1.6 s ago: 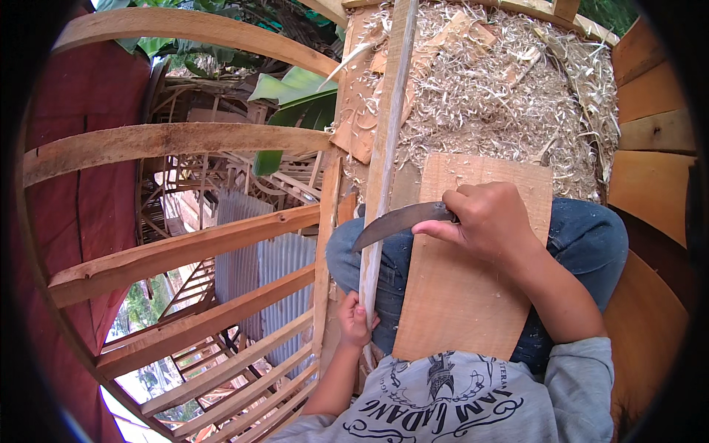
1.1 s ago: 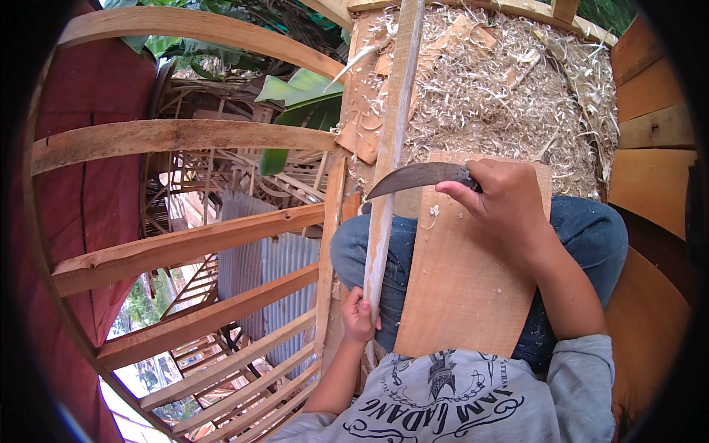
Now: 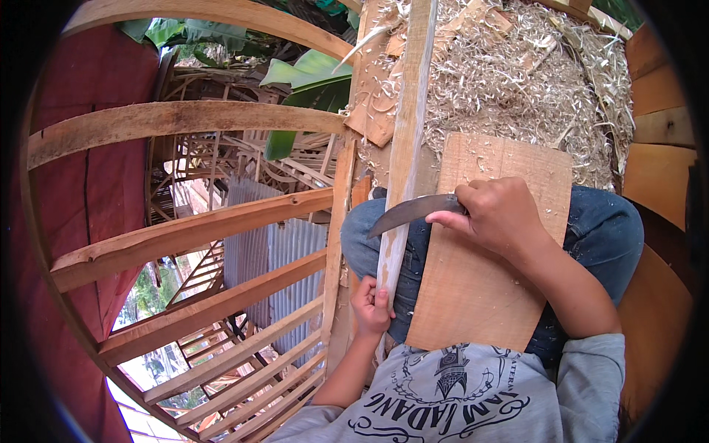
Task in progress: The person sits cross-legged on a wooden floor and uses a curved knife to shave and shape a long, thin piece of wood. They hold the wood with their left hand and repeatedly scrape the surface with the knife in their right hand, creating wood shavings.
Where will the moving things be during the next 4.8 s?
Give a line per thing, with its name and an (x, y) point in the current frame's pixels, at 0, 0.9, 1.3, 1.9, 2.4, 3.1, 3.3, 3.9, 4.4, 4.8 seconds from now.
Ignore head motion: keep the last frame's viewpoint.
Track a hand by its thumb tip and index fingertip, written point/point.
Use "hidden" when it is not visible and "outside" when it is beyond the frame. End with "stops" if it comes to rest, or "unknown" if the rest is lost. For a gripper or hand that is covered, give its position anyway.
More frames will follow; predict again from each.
curved knife: (429, 205) (439, 178) (498, 96) (523, 72) (434, 203) (433, 217) (432, 214) (517, 103) (436, 203) (539, 70)
long thin wooden strip: (407, 146) (410, 152) (414, 152) (413, 152) (412, 157) (408, 163) (407, 163) (408, 161) (400, 165) (399, 164)
right hand: (436, 220)/(476, 206) (446, 198)/(487, 194) (493, 120)/(527, 147) (519, 97)/(542, 129) (441, 208)/(486, 198) (437, 234)/(483, 218) (436, 228)/(482, 212) (513, 129)/(547, 152) (439, 219)/(488, 202) (531, 104)/(562, 130)

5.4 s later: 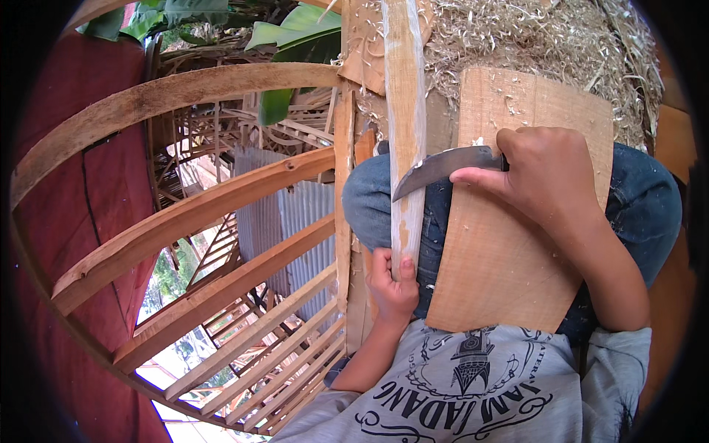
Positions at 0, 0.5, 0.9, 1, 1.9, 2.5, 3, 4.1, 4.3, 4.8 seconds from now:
curved knife: (458, 159) (460, 152) (442, 164) (441, 156) (464, 63) (440, 85) (422, 144) (438, 129) (493, 28) (452, 87)
long thin wooden strip: (407, 114) (401, 113) (398, 118) (394, 119) (421, 124) (405, 125) (388, 115) (384, 103) (381, 106) (396, 121)
left hand: (406, 254)/(401, 261) (387, 257)/(397, 258) (373, 255)/(395, 261) (374, 256)/(395, 261) (375, 253)/(396, 259) (358, 242)/(384, 267) (337, 256)/(383, 270) (378, 265)/(391, 260) (379, 265)/(390, 259) (393, 262)/(393, 257)
right hand: (468, 164)/(524, 154) (471, 167)/(530, 155) (452, 183)/(511, 160) (450, 175)/(511, 151) (482, 90)/(529, 94) (449, 125)/(498, 125) (438, 167)/(483, 147) (460, 142)/(502, 140) (505, 67)/(536, 89) (466, 112)/(508, 119)

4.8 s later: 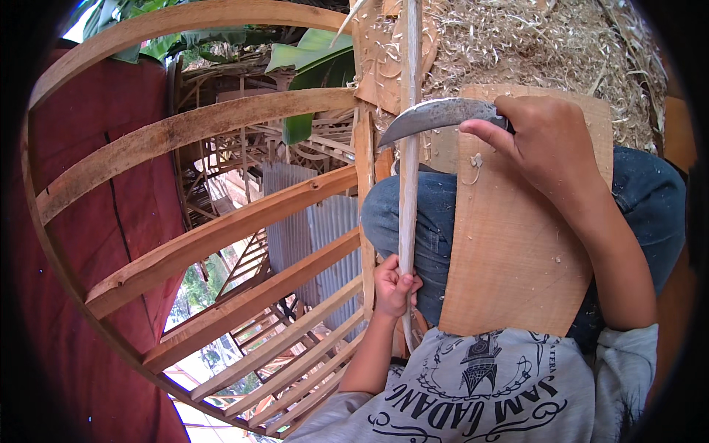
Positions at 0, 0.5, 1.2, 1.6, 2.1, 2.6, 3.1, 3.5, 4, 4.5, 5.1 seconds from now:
curved knife: (452, 112) (455, 102) (445, 120) (465, 113) (523, 34) (525, 15) (519, 11) (440, 148) (454, 140) (514, 17) (514, 66)
long thin wooden strip: (410, 142) (421, 132) (418, 97) (424, 90) (426, 85) (428, 82) (431, 92) (422, 103) (428, 98) (437, 98) (452, 106)
left hand: (409, 273)/(411, 269) (418, 265)/(418, 260) (424, 260)/(425, 257) (427, 260)/(426, 261) (434, 259)/(423, 266) (434, 260)/(422, 267) (420, 262)/(423, 258) (414, 262)/(422, 253) (410, 263)/(422, 253) (411, 262)/(423, 258) (430, 263)/(432, 264)
right hand: (464, 136)/(509, 136) (470, 118)/(514, 117) (467, 141)/(508, 139) (481, 132)/(522, 137) (533, 52)/(568, 86) (534, 27)/(565, 64) (524, 34)/(561, 73) (450, 170)/(502, 158) (467, 158)/(518, 151) (514, 43)/(555, 74) (519, 84)/(548, 92)

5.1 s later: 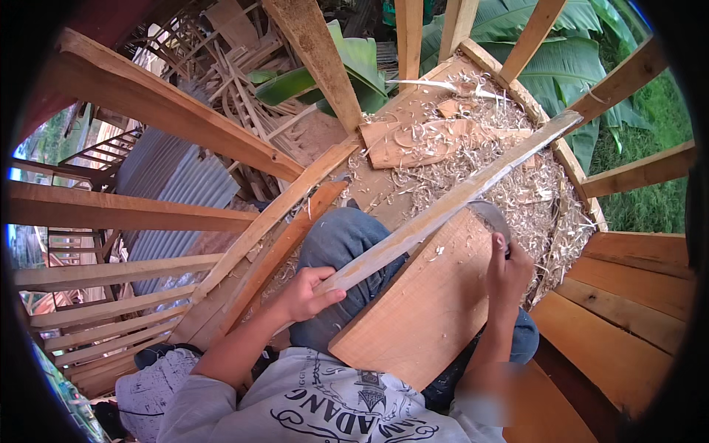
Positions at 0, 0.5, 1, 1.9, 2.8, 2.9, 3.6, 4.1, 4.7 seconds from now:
curved knife: (495, 220) (520, 198) (440, 235) (493, 179) (458, 198) (402, 232) (404, 221) (431, 182) (432, 183)
long thin wooden strip: (443, 207) (439, 213) (427, 216) (414, 212) (416, 209) (411, 213) (411, 198) (394, 190) (398, 195)
left hand: (345, 293)/(338, 294) (350, 298)/(337, 295) (347, 294)/(339, 297) (344, 286)/(345, 295) (329, 267)/(322, 293) (327, 265)/(320, 293) (318, 253)/(312, 289) (318, 241)/(315, 281) (324, 244)/(320, 283)
right hand: (493, 232)/(497, 244) (516, 209)/(514, 240) (432, 241)/(461, 257) (489, 192)/(499, 223) (451, 211)/(471, 234) (402, 243)/(437, 256) (399, 231)/(438, 242) (419, 194)/(450, 213) (423, 201)/(450, 218)

